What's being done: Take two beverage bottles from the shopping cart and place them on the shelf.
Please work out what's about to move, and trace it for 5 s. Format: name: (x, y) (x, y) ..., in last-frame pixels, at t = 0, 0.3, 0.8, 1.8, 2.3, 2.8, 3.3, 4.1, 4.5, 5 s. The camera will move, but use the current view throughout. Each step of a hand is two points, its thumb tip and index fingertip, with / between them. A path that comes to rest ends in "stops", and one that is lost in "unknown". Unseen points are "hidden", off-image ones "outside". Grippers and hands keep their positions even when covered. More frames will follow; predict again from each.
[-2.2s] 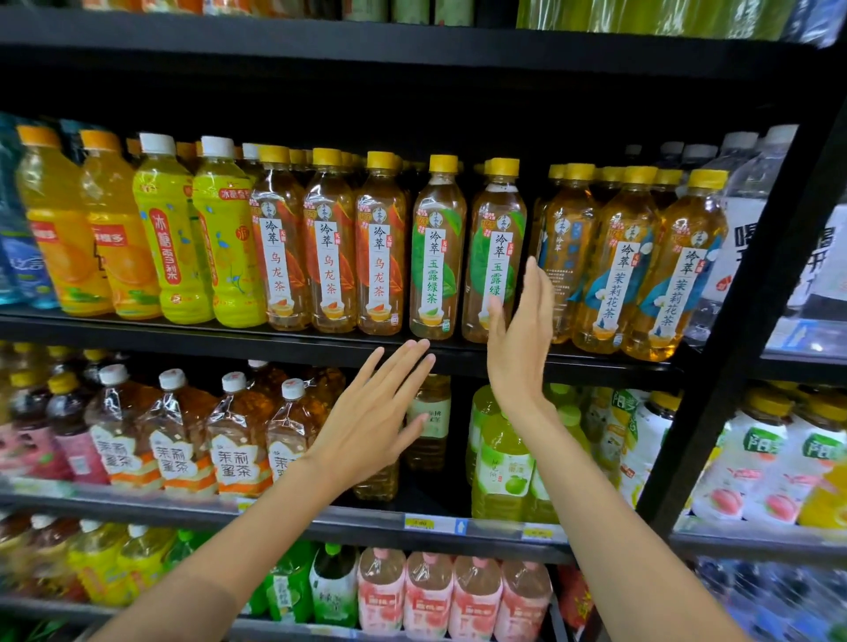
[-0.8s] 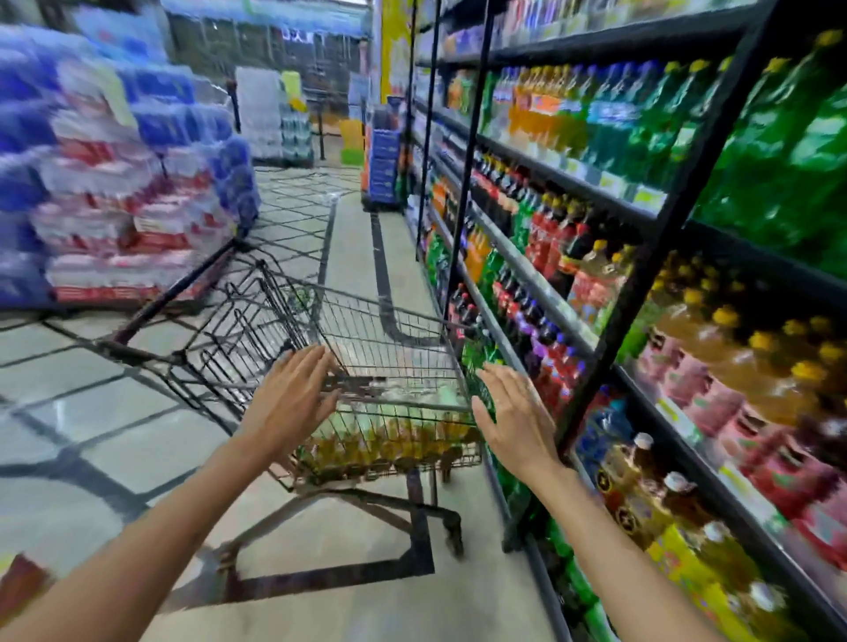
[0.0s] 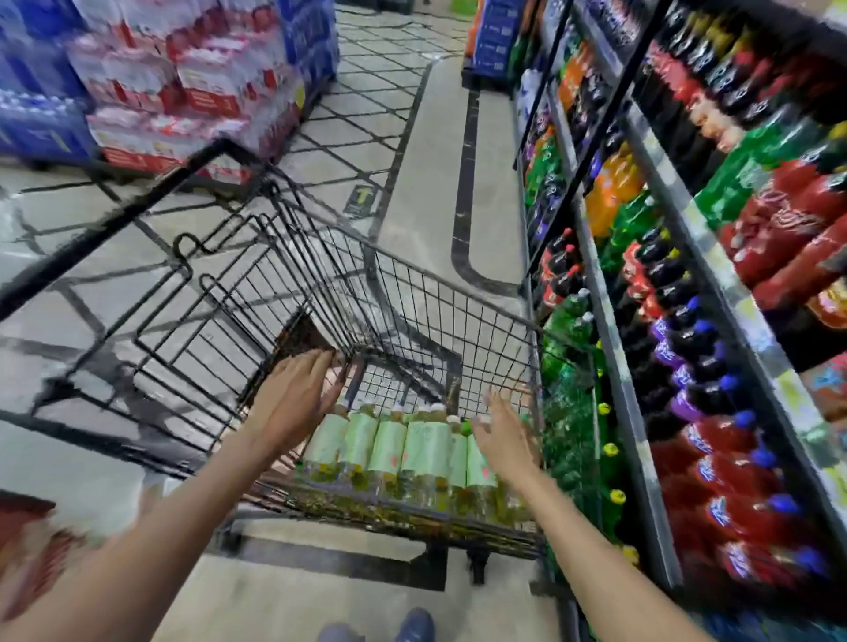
white-capped green tea bottle: (324, 446) (324, 446) (324, 446) (325, 442) (324, 443) (344, 406) (439, 317) hidden hidden hidden
white-capped green tea bottle: (433, 459) (433, 459) (431, 459) (394, 426) (389, 429) (397, 417) (503, 342) hidden hidden hidden
left hand: (337, 390)/(317, 380) (337, 390)/(326, 379) (327, 395)/(318, 387) (337, 461)/(313, 448) (337, 460)/(329, 459) (357, 420)/(354, 412) (446, 341)/(448, 328) unknown
right hand: (472, 414)/(486, 390) (435, 423)/(460, 427) (406, 466)/(448, 457) (378, 426)/(390, 425) (374, 432)/(388, 430) (380, 417)/(397, 417) (474, 343)/(509, 342) unknown

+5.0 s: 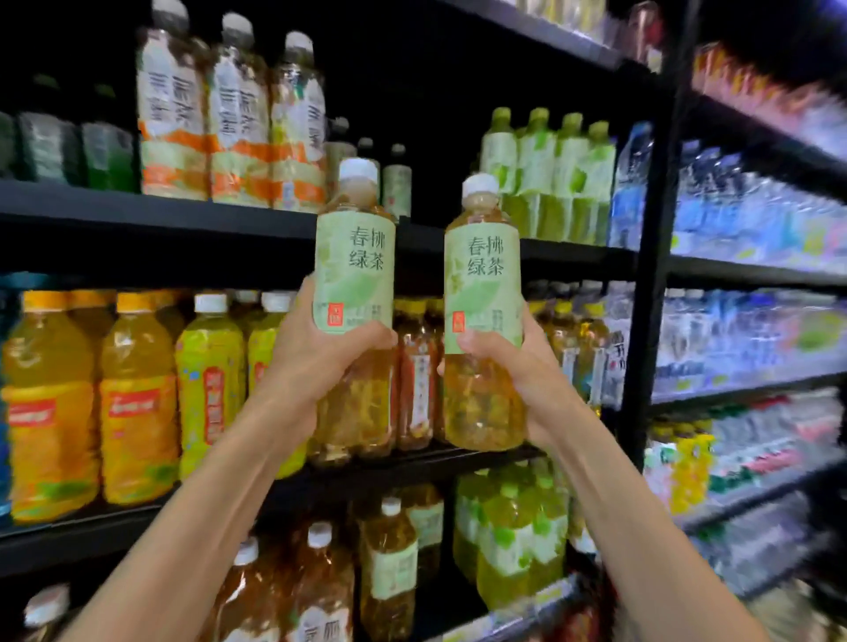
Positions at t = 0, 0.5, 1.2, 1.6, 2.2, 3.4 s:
white-capped green tea bottle: (353, 304) (460, 200) (408, 108) (404, 142) (393, 182) (380, 183)
white-capped green tea bottle: (483, 311) (573, 222) (498, 144) (481, 134) (456, 155) (464, 155)
left hand: (394, 337)/(365, 279) (480, 232)/(451, 185) (425, 137)/(396, 101) (421, 163)/(395, 134) (408, 201)/(386, 172) (384, 214)/(361, 194)
right hand: (453, 344)/(467, 288) (544, 243)/(530, 212) (473, 146)/(472, 142) (455, 137)/(458, 130) (432, 164)/(438, 142) (438, 164)/(450, 147)

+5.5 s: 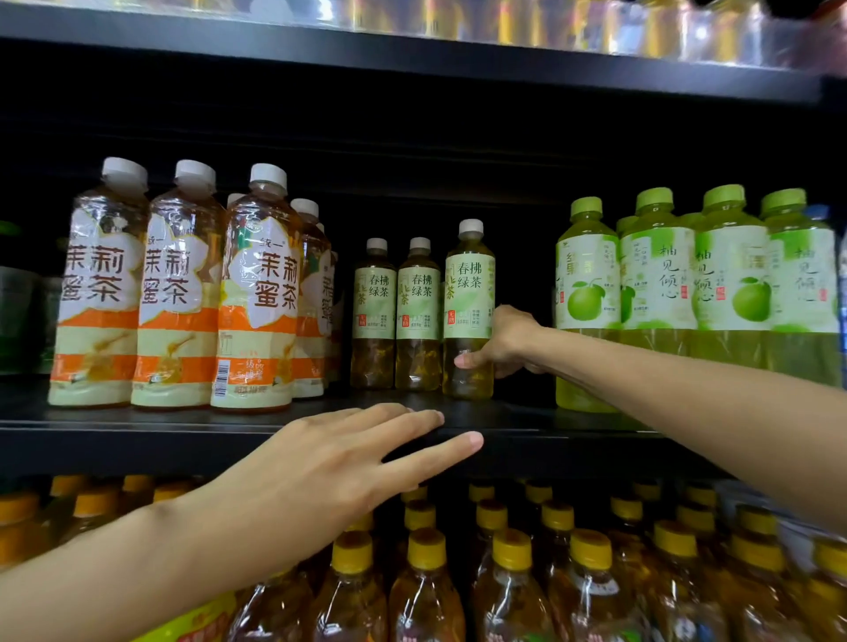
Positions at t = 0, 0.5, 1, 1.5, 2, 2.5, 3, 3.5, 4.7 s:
right hand: (451, 365)/(477, 328) (448, 359)/(471, 330) (468, 342)/(482, 337) (368, 525)/(337, 444) unknown

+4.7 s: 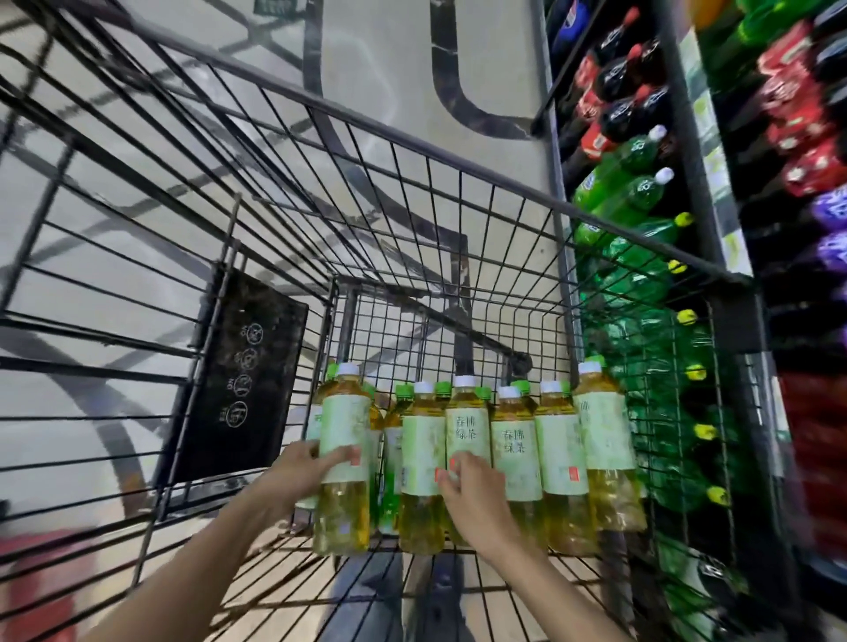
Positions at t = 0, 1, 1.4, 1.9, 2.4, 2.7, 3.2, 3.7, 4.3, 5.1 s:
white-capped green tea bottle: (344, 457) (316, 465) (312, 467) (313, 468) (315, 467) (330, 428) (540, 337) hidden hidden hidden
white-capped green tea bottle: (422, 465) (416, 463) (404, 469) (403, 460) (406, 459) (430, 429) (790, 422) hidden hidden hidden
left hand: (359, 455)/(351, 460) (324, 443)/(336, 465) (331, 453)/(335, 463) (334, 478)/(338, 464) (338, 477)/(336, 460) (353, 457)/(353, 418) (623, 474)/(582, 356) unknown
right hand: (439, 465)/(440, 470) (393, 483)/(433, 458) (353, 487)/(399, 480) (367, 473)/(392, 468) (370, 458)/(384, 462) (404, 430)/(425, 415) (731, 462)/(789, 397) unknown

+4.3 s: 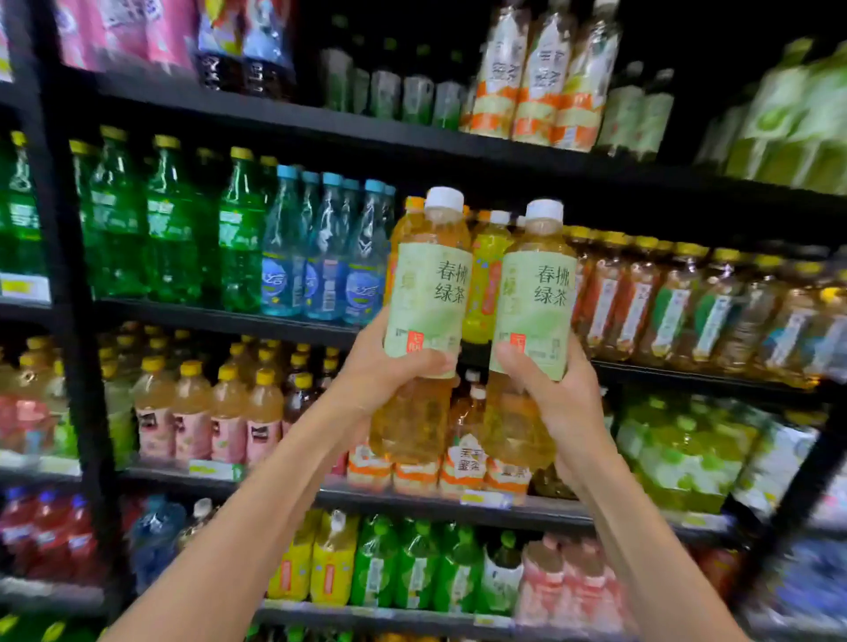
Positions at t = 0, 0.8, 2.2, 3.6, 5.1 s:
white-capped green tea bottle: (423, 322) (704, 166) (629, 109) (588, 117) (628, 112)
white-capped green tea bottle: (531, 332) (823, 195) (747, 84) (702, 100) (678, 113)
left hand: (454, 371)/(443, 313) (736, 204)/(719, 164) (659, 118)/(631, 87) (603, 130)/(579, 127) (633, 189)/(688, 166)
right hand: (493, 346)/(519, 313) (782, 210)/(791, 185) (719, 88)/(724, 80) (680, 98)/(683, 95) (645, 158)/(655, 143)

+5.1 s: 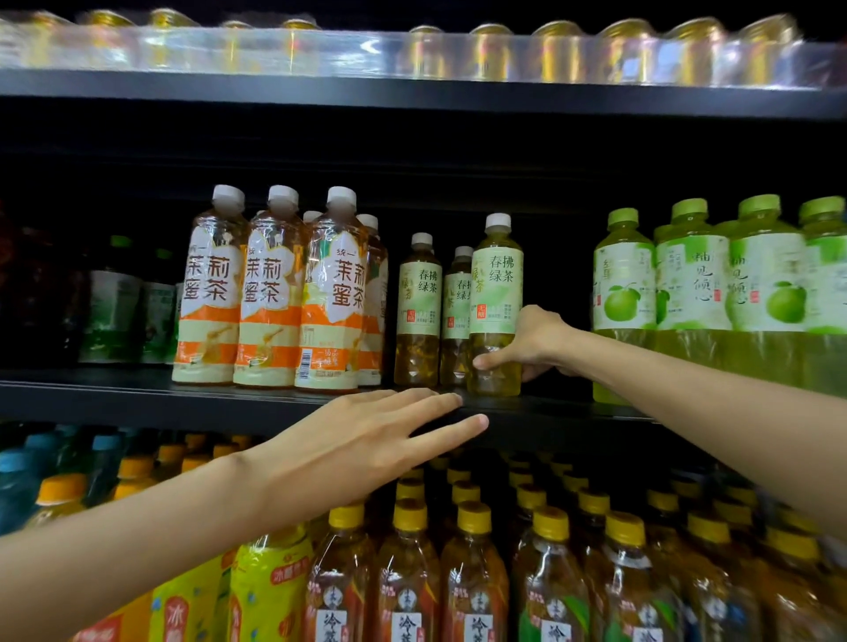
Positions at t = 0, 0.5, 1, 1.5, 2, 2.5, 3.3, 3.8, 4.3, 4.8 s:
white-capped green tea bottle: (496, 304) (468, 309) (461, 311) (467, 314) (467, 314) hidden hidden hidden hidden hidden
left hand: (391, 448)/(473, 404) (423, 452)/(479, 405) (424, 455)/(476, 405) (408, 455)/(432, 389) outside unknown
right hand: (470, 364)/(494, 337) (448, 363)/(478, 332) (440, 365)/(468, 335) (451, 328)/(460, 321) outside/(5, 619) unknown

